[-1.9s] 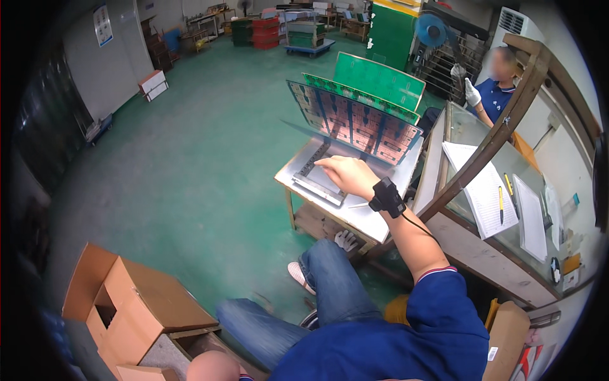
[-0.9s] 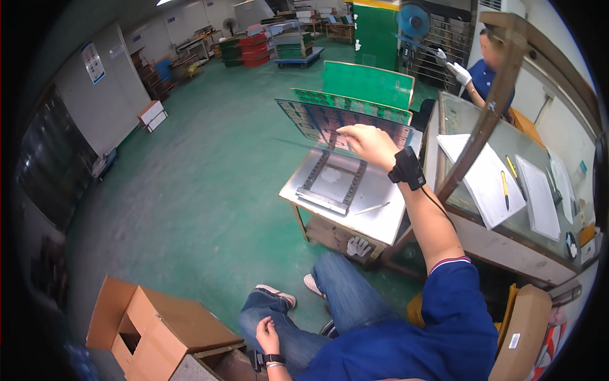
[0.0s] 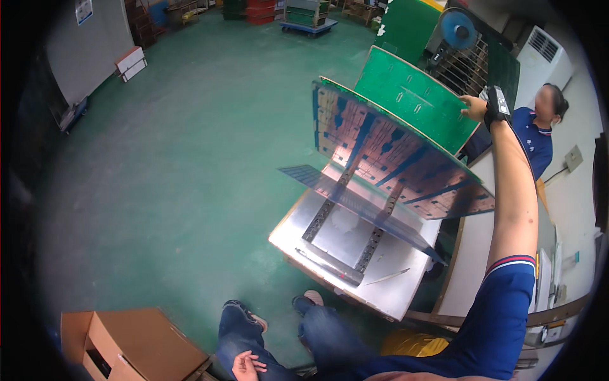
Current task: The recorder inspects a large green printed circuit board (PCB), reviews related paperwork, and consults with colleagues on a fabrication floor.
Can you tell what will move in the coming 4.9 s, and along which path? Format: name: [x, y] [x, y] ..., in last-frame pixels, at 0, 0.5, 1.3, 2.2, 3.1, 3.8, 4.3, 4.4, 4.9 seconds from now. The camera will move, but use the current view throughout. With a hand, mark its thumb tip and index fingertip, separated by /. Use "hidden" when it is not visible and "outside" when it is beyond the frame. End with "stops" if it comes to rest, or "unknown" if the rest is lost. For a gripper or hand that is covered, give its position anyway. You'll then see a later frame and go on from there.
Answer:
large green circuit board: [414, 103] [414, 97] [424, 81] [146, 312] [215, 364] stops
left hand: [247, 357]/[250, 353] [254, 349]/[257, 345] [255, 352]/[258, 347] outside outside outside outside outside outside
right hand: [460, 112]/[457, 96] [451, 107]/[453, 86] [460, 70]/[469, 69] [260, 346]/[238, 319] [300, 343]/[273, 339] [285, 347]/[258, 344] [281, 346]/[254, 345] [280, 346]/[255, 344] [282, 344]/[261, 340]

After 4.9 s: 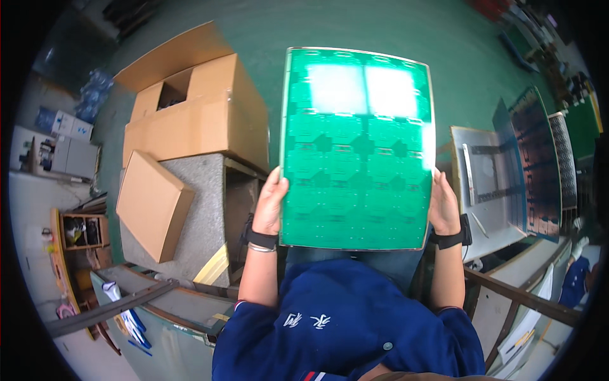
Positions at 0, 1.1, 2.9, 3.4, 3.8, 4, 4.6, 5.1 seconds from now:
large green circuit board: [357, 150] [360, 150] [367, 144] [368, 143] [367, 144] [365, 143] [387, 130] [368, 148]
left hand: [286, 179]/[292, 164] [281, 182]/[288, 166] [301, 188]/[306, 174] [301, 190]/[306, 175] [299, 190]/[304, 175] [295, 188]/[301, 172] [305, 190]/[320, 176] [315, 166]/[323, 148]
right hand: [444, 171]/[422, 161] [431, 183]/[420, 170] [467, 185]/[462, 179] [467, 186]/[461, 179] [466, 186]/[458, 178] [468, 185]/[460, 175] [467, 174]/[452, 161] [479, 186]/[463, 167]

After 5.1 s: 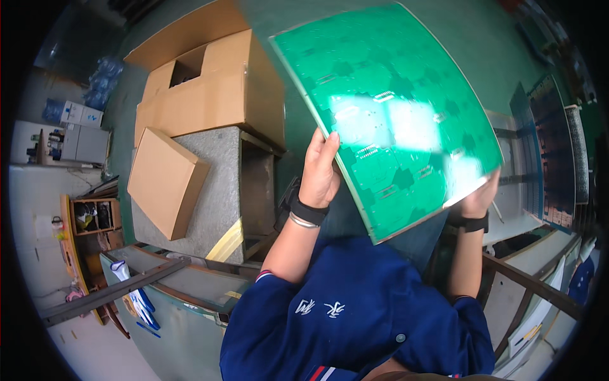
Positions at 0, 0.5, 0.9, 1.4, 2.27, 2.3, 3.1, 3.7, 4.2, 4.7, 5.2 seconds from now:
large green circuit board: [390, 119] [377, 112] [376, 112] [378, 112] [441, 126] [447, 128] [537, 141] [534, 142] [535, 142] [543, 171] [544, 171]
left hand: [338, 133]/[345, 116] [353, 150]/[349, 126] [356, 150]/[350, 126] [356, 146]/[352, 127] [375, 175]/[379, 153] [379, 175]/[383, 155] [382, 177]/[387, 175] [384, 176]/[389, 175] [381, 174]/[388, 172] [394, 170]/[399, 168] [454, 209]/[458, 206]
right hand: [499, 165]/[483, 145] [456, 171]/[449, 152] [454, 170]/[448, 152] [455, 172]/[447, 154] [508, 173]/[508, 169] [514, 176]/[512, 175] [554, 160]/[559, 164] [552, 160]/[557, 163] [548, 166]/[552, 165] [541, 224]/[556, 209] [510, 336]/[524, 331]

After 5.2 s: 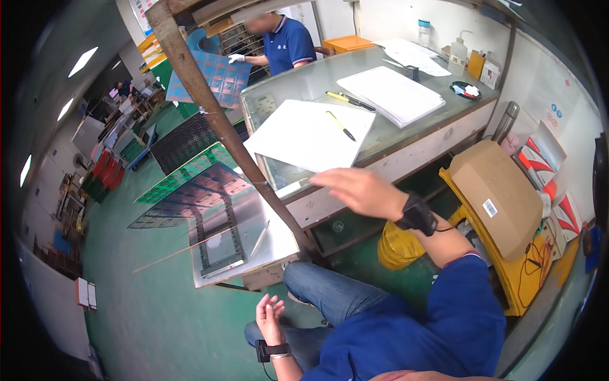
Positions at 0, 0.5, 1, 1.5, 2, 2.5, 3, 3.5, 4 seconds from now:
crumpled white paper sheet: [419, 59] [419, 59] [419, 59] [423, 45] [381, 66] [374, 89] stops
stack of forms in plastic sleeves: [395, 45] [395, 45] [395, 45] [395, 45] [395, 45] [395, 45] [403, 48] [402, 38] [401, 23]
left hand: [268, 304]/[267, 296] [263, 278]/[260, 265] [250, 223]/[226, 209] [265, 194]/[237, 195] [273, 192]/[235, 199] [270, 199]/[234, 203] [270, 201]/[231, 207] [275, 198]/[234, 203] [281, 196]/[237, 192]
right hand: [336, 193]/[317, 180] [447, 132]/[440, 117] [433, 87]/[430, 81] [435, 46]/[433, 42] [400, 89]/[392, 83] [404, 43]/[406, 43] [398, 61]/[401, 61] [412, 39]/[411, 39] [424, 16]/[421, 10]

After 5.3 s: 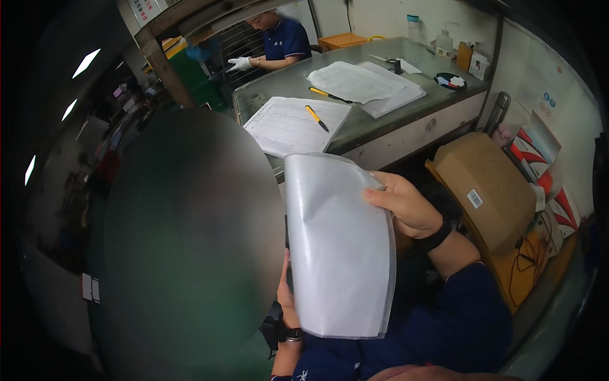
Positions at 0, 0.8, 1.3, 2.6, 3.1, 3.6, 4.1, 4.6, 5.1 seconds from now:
crumpled white paper sheet: [350, 82] [350, 82] [350, 82] [350, 82] [350, 82] [351, 87] [353, 87] [380, 84] [447, 104]
stack of forms in plastic sleeves: [340, 246] [307, 225] [291, 229] [292, 235] stops
round black dish with colored pieces: [451, 82] [451, 82] [454, 87] [358, 76] [357, 85] [353, 87] [355, 84] [382, 80] [450, 102]
left hand: [303, 272]/[283, 248] [289, 250]/[276, 236] [277, 251]/[262, 241] [276, 261]/[265, 251] [272, 263]/[263, 253] [273, 263]/[262, 254] [272, 262]/[263, 253] stops
right hand: [365, 194]/[347, 186] [475, 96]/[468, 95] [470, 86]/[471, 90] [375, 68]/[376, 69] [384, 82]/[390, 81] [367, 79]/[376, 77] [370, 76]/[375, 79] [400, 74]/[398, 77] [466, 105]/[462, 108]

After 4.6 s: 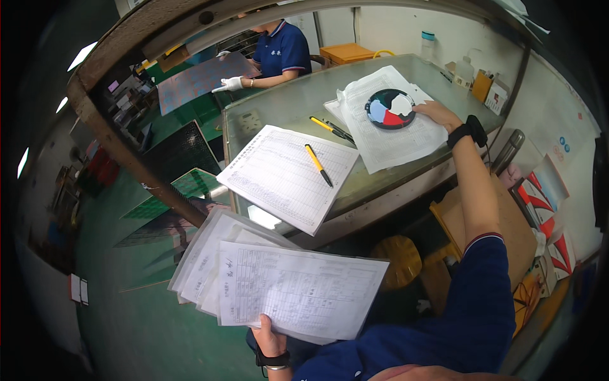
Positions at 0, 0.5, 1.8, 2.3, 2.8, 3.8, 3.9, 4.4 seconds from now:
crumpled white paper sheet: [390, 119] [460, 142] [432, 120] [432, 120] [432, 120] hidden hidden hidden
stack of forms in plastic sleeves: [284, 281] [283, 280] [261, 293] [273, 291] [265, 298] [269, 298] [268, 298] [280, 306]
round black dish with colored pieces: [390, 109] [461, 137] [438, 118] [438, 118] [438, 118] hidden hidden hidden
left hand: [265, 316]/[253, 300] [265, 315]/[251, 298] [254, 329]/[244, 315] [262, 322]/[259, 311] [261, 327]/[253, 318] [255, 342]/[256, 331] [256, 342]/[256, 331] [281, 349]/[283, 344]
right hand: [414, 107]/[410, 109] [479, 144]/[474, 145] [463, 139]/[464, 127] [329, 240]/[315, 233] [292, 257]/[288, 249] [293, 247]/[292, 247] [293, 246]/[293, 247] [289, 251]/[287, 253]

